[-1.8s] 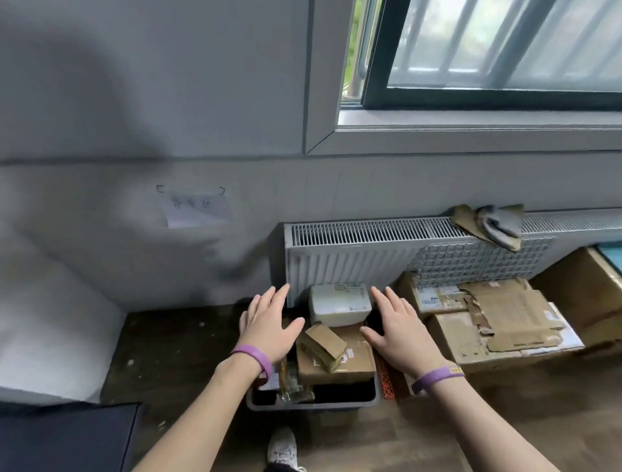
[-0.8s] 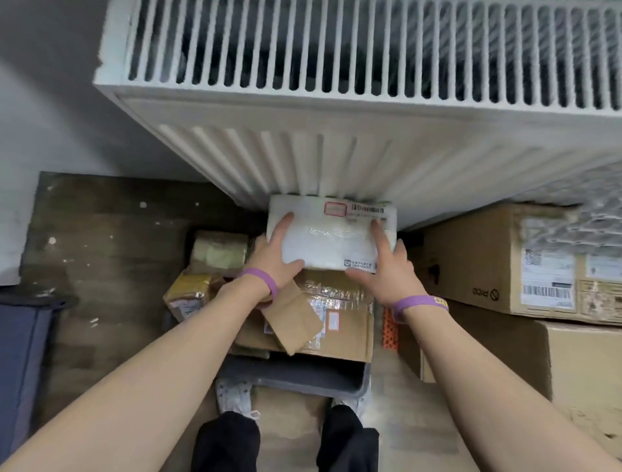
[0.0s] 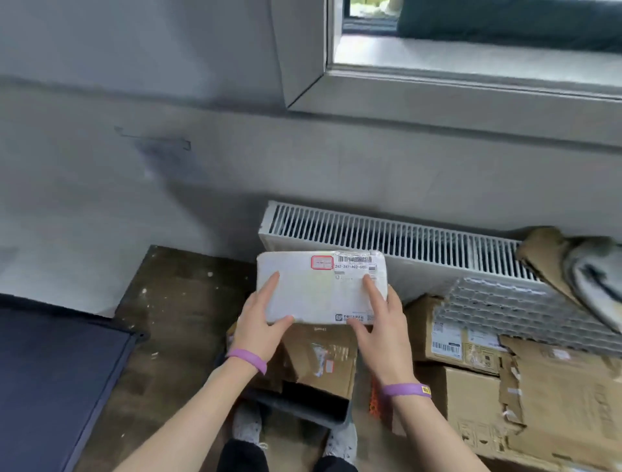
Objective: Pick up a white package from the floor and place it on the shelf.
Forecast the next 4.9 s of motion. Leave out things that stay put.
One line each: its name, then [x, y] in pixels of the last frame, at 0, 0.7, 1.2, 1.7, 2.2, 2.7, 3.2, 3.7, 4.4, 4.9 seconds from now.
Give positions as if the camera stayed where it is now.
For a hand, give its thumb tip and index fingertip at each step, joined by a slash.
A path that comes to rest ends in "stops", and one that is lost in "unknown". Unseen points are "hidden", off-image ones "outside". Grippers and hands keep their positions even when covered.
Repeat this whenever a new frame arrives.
right hand: [350, 316]/[365, 273] outside unknown

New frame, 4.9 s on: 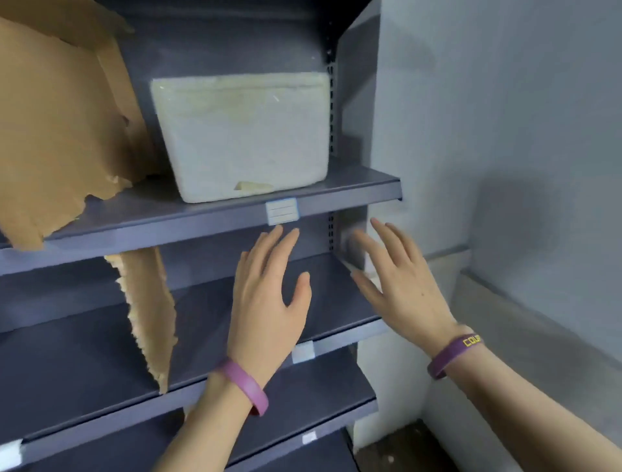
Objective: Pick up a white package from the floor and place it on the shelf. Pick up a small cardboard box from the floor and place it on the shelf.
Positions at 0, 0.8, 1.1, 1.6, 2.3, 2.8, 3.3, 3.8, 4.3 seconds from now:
left hand: [305, 273]/[299, 232] outside outside outside outside unknown
right hand: [358, 273]/[363, 236] outside outside outside outside unknown

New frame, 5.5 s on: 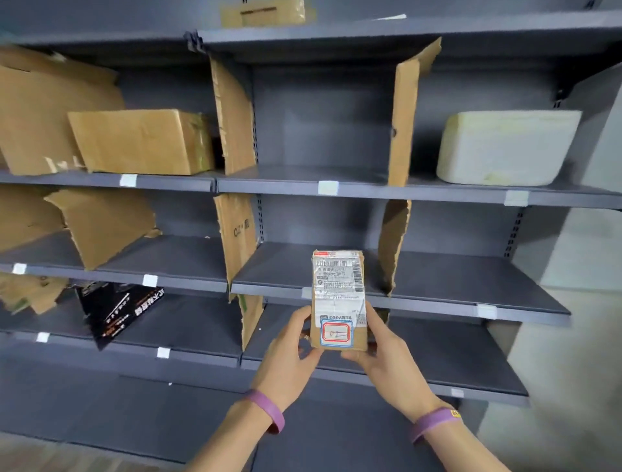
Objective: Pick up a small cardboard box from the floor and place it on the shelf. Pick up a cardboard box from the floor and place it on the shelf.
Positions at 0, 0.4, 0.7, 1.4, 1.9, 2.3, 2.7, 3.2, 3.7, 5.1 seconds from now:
small narrow cardboard box: [338, 300] [287, 263] [303, 221] [304, 152] [309, 161] [308, 159] stops
left hand: [324, 346]/[325, 310] [263, 297]/[262, 266] [281, 253]/[278, 222] [283, 172]/[284, 146] [289, 165]/[287, 148] [284, 190]/[290, 165] [286, 188]/[293, 166] [318, 236]/[325, 214] outside/[551, 422] outside
right hand: [344, 351]/[347, 297] [279, 304]/[283, 254] [293, 257]/[298, 210] [301, 171]/[304, 143] [303, 164]/[317, 143] [308, 193]/[309, 170] [305, 189]/[306, 168] [347, 249]/[353, 228] outside unknown

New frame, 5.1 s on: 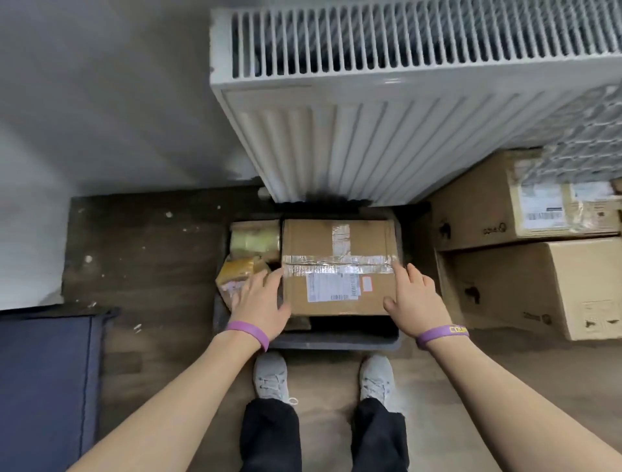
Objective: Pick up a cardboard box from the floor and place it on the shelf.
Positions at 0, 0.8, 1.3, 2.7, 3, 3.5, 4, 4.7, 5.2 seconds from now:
left hand: [286, 295]/[281, 262] [304, 313]/[280, 269] unknown
right hand: [387, 297]/[395, 260] [381, 323]/[399, 271] unknown

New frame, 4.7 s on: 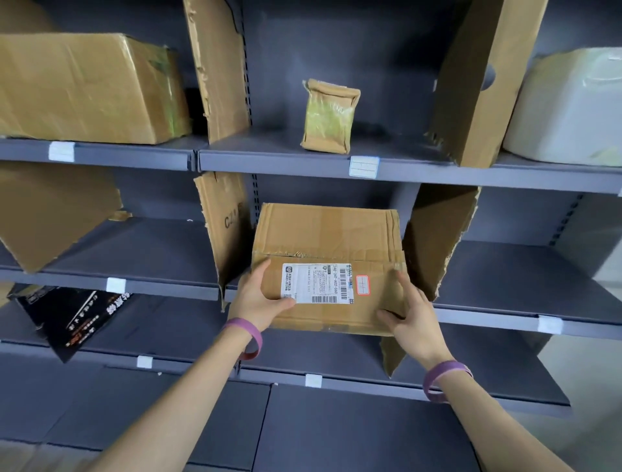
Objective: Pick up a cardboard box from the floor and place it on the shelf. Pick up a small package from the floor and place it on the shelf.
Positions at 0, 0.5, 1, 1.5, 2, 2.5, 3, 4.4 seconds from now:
large flat cardboard box with label: [326, 268] [332, 268] [335, 266] [337, 250] [343, 252] stops
left hand: [292, 298]/[270, 256] [273, 256]/[269, 243] [283, 328]/[286, 293] [286, 300]/[291, 268] [345, 363]/[351, 329] outside outside outside
right hand: [378, 310]/[396, 268] [381, 270]/[383, 262] [384, 347]/[372, 308] [379, 310]/[366, 276] [419, 402]/[426, 353] outside unknown

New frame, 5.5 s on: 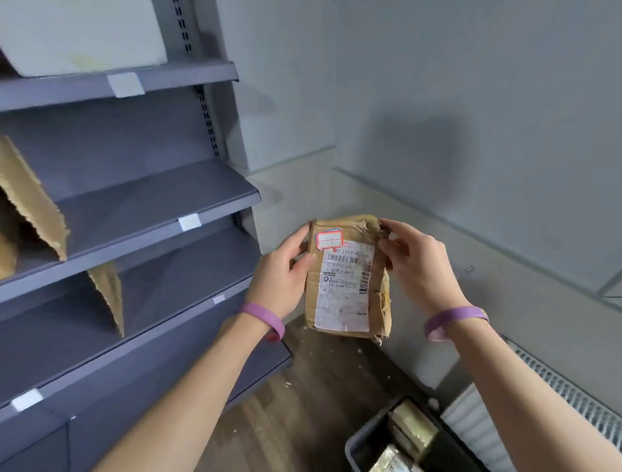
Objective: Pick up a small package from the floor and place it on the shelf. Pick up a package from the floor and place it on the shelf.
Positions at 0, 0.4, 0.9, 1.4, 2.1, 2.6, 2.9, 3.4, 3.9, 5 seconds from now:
small crumpled brown package: [347, 278] [290, 268] [236, 289] [182, 325] [225, 319] [198, 286] [187, 271] [187, 270] [187, 267] hidden
left hand: [311, 254]/[316, 220] [252, 243]/[254, 203] [203, 270]/[200, 244] [159, 316]/[162, 306] [223, 338]/[206, 319] [198, 310]/[180, 287] [186, 281]/[179, 267] [188, 305]/[181, 285] [195, 295]/[183, 278] [369, 368]/[374, 349]
right hand: [385, 240]/[373, 225] [329, 219]/[319, 204] [255, 279]/[256, 231] [194, 363]/[186, 330] [243, 339]/[233, 323] [215, 304]/[206, 295] [202, 285]/[195, 282] [222, 289]/[204, 275] [219, 284]/[203, 269] [429, 413]/[437, 390]

